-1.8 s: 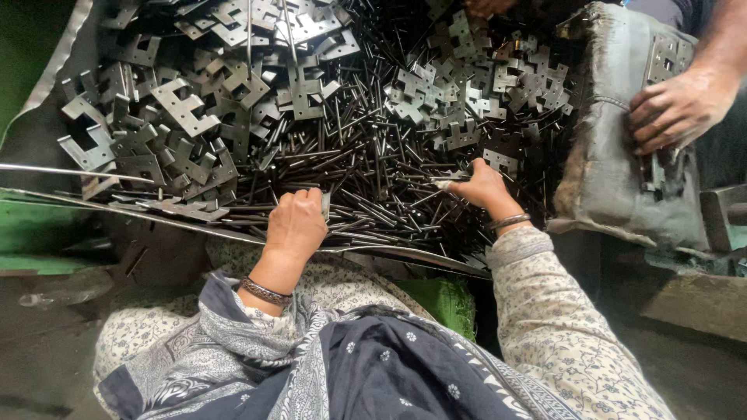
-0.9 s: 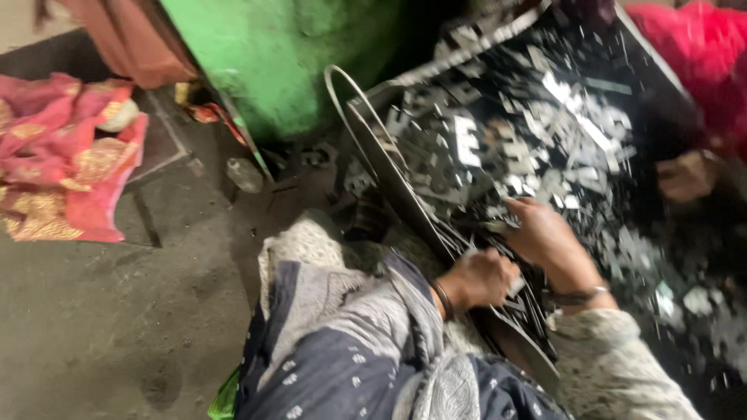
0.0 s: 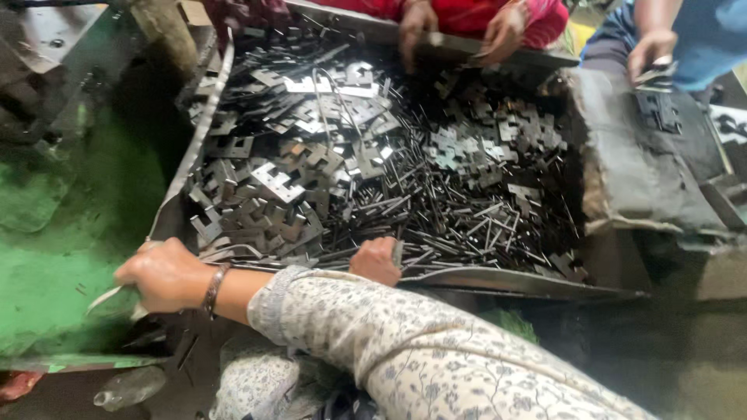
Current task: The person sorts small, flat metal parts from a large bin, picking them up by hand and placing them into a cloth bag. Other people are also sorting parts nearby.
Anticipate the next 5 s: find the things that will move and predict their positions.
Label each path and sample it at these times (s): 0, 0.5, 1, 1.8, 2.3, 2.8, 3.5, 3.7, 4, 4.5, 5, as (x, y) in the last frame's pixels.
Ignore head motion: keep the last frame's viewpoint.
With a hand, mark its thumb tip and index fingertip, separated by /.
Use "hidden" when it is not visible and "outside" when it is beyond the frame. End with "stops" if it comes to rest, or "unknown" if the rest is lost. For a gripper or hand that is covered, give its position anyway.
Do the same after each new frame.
U-shaped metal wire rake: (175, 274) (381, 247) (418, 252) (445, 216) (371, 217) (392, 220) (536, 237) (567, 232) (548, 222) (491, 223) (475, 154)
notched metal hinge plate: (398, 252) (395, 253) (390, 254) (394, 260) (396, 263) (398, 266) (400, 263) (399, 263) stops
left hand: (399, 270)/(398, 257) (397, 262)/(398, 249) (398, 250)/(395, 242) (398, 253)/(394, 246) (395, 261)/(386, 247) (405, 261)/(400, 251) (407, 255)/(402, 250) (404, 256)/(401, 251) (403, 256)/(399, 252) (401, 257)/(395, 251) (398, 256)/(392, 250)
right hand: (150, 292)/(132, 286) (401, 283)/(429, 271) (436, 249)/(434, 228) (462, 206)/(475, 189) (400, 222)/(407, 191) (427, 226)/(444, 201) (539, 239)/(552, 234) (568, 226)/(572, 213) (551, 210)/(563, 192) (506, 218)/(512, 197) (502, 150)/(496, 126)

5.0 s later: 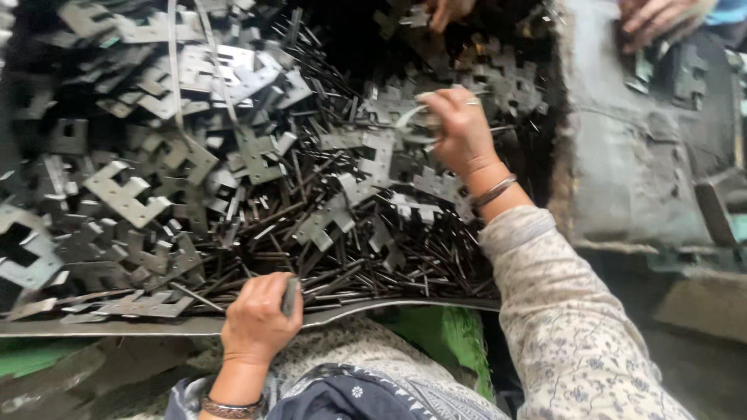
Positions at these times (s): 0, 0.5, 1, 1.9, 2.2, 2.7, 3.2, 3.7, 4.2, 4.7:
U-shaped metal wire rake: (414, 124) (362, 106) (335, 217) (355, 165) (374, 117) (383, 168) (353, 254) (279, 321) (392, 147) (284, 276)
notched metal hinge plate: (289, 297) (295, 286) (298, 289) (298, 298) (297, 300) (298, 290) (293, 299) (292, 286) (291, 274) (295, 279)
left hand: (295, 286)/(288, 278) (302, 284)/(293, 271) (303, 287)/(289, 255) (302, 293)/(289, 258) (301, 290)/(288, 256) (301, 291)/(287, 255) (310, 301)/(278, 250) (307, 285)/(285, 256) (311, 290)/(279, 247) (299, 286)/(279, 241)
right hand: (434, 129)/(420, 97) (373, 104)/(371, 86) (333, 236)/(321, 209) (349, 163)/(327, 148) (367, 111)/(359, 88) (375, 165)/(373, 148) (341, 246)/(337, 220) (254, 331)/(246, 317) (387, 151)/(393, 151) (290, 295)/(278, 264)

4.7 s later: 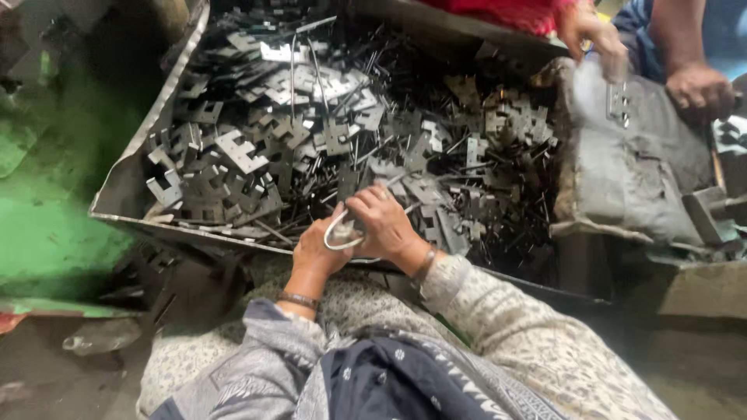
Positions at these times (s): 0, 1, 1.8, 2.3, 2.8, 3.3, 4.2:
U-shaped metal wire rake: (353, 219) (198, 166) (267, 75) (274, 86) (245, 153) (275, 92) (237, 160)
left hand: (354, 243)/(342, 206) (349, 248)/(347, 232) (358, 254)/(352, 220) (357, 262)/(345, 224) (360, 258)/(358, 240) (369, 259)/(358, 215) (363, 256)/(355, 246)
right hand: (353, 238)/(351, 206) (250, 185)/(221, 195) (266, 95)/(291, 107) (281, 115)/(297, 110) (278, 174)/(282, 139) (288, 110)/(300, 108) (269, 176)/(265, 163)

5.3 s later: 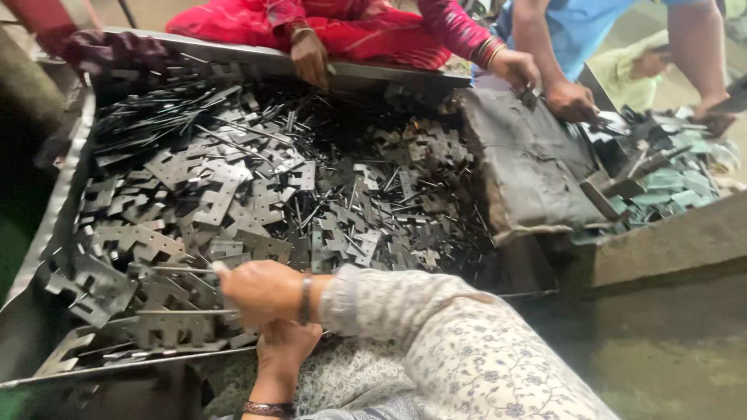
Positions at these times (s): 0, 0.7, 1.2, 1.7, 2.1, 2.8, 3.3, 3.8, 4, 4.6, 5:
U-shaped metal wire rake: (196, 292) (191, 260) (177, 267) (161, 275) (149, 281) stops
notched metal hinge plate: hidden (302, 305) (284, 303) (265, 301) (249, 299) (252, 289) (242, 304) (294, 322) (338, 269) (509, 186) hidden
notched metal hinge plate: hidden hidden hidden hidden hidden (386, 272) (425, 250) (305, 325) (351, 261) (515, 185) hidden
notched metal hinge plate: hidden hidden hidden hidden hidden hidden hidden hidden hidden (238, 243) (213, 265)
right hand: (250, 309)/(229, 272) (258, 275)/(227, 238) (399, 291)/(403, 273) (398, 274)/(401, 274) (415, 272)/(411, 259) (387, 276)/(374, 262) (425, 245)/(420, 224) (326, 308)/(309, 296) (372, 266)/(356, 249) (431, 203)/(431, 193) (324, 236)/(295, 231)

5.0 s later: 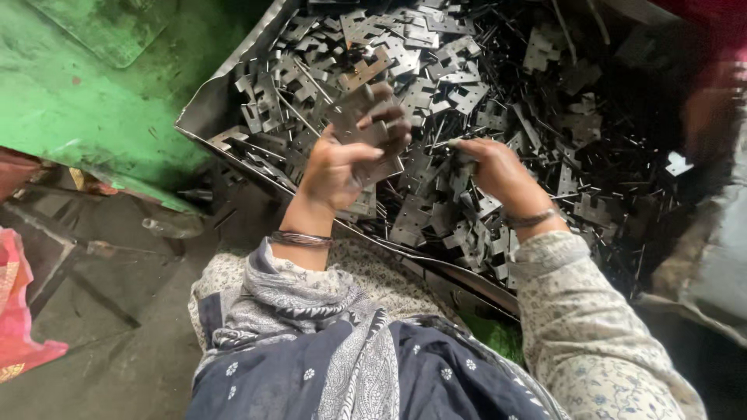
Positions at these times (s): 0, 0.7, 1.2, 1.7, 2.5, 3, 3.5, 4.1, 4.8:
notched metal hinge plate: (366, 134) (401, 181) (369, 194) (417, 223) hidden hidden hidden hidden hidden
notched metal hinge plate: (462, 161) (443, 202) (444, 218) (442, 220) hidden hidden hidden hidden hidden
notched metal hinge plate: hidden hidden hidden hidden hidden (370, 146) (400, 176) (399, 176) (449, 228)
notched metal hinge plate: hidden hidden hidden hidden hidden (415, 199) (537, 222) (478, 170) (460, 247)
left hand: (383, 145)/(389, 124) (396, 182)/(397, 182) (385, 182)/(393, 175) (416, 207)/(435, 197) (382, 185)/(391, 143) (372, 167)/(371, 157) (356, 157)/(368, 151) (413, 168)/(418, 144) (468, 204)/(474, 216)
right hand: (471, 166)/(446, 145) (483, 240)/(458, 196) (460, 242)/(451, 225) (455, 197)/(448, 176) outside (421, 217)/(421, 188) (554, 211)/(554, 194) (482, 198)/(486, 169) (461, 246)/(456, 229)

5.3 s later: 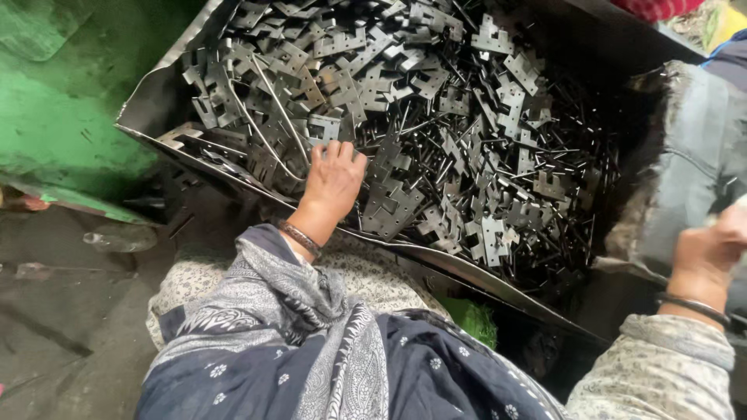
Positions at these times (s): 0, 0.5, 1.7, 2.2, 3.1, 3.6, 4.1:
notched metal hinge plate: (540, 222) (682, 221) hidden hidden hidden hidden hidden
notched metal hinge plate: (549, 234) (691, 228) hidden hidden hidden hidden hidden
notched metal hinge plate: (350, 152) (329, 164) (367, 196) (486, 204) (686, 224) stops
notched metal hinge plate: hidden (436, 217) (466, 203) (496, 208) (624, 218) (702, 224) (702, 224)
notched metal hinge plate: hidden hidden hidden hidden (299, 139) (385, 150) (388, 136)
notched metal hinge plate: hidden hidden hidden hidden (384, 154) (451, 167) (489, 197)
left hand: (351, 176)/(357, 166) (306, 141)/(313, 134) (388, 191)/(388, 178) (432, 197)/(420, 171) (303, 116)/(311, 96) (376, 147)/(375, 149) (375, 142)/(383, 133)
right hand: (694, 207)/(709, 193) (434, 224)/(443, 202) (476, 231)/(470, 197) (517, 218)/(510, 194) (384, 162)/(392, 141) (474, 151)/(480, 142) (509, 205)/(503, 184)

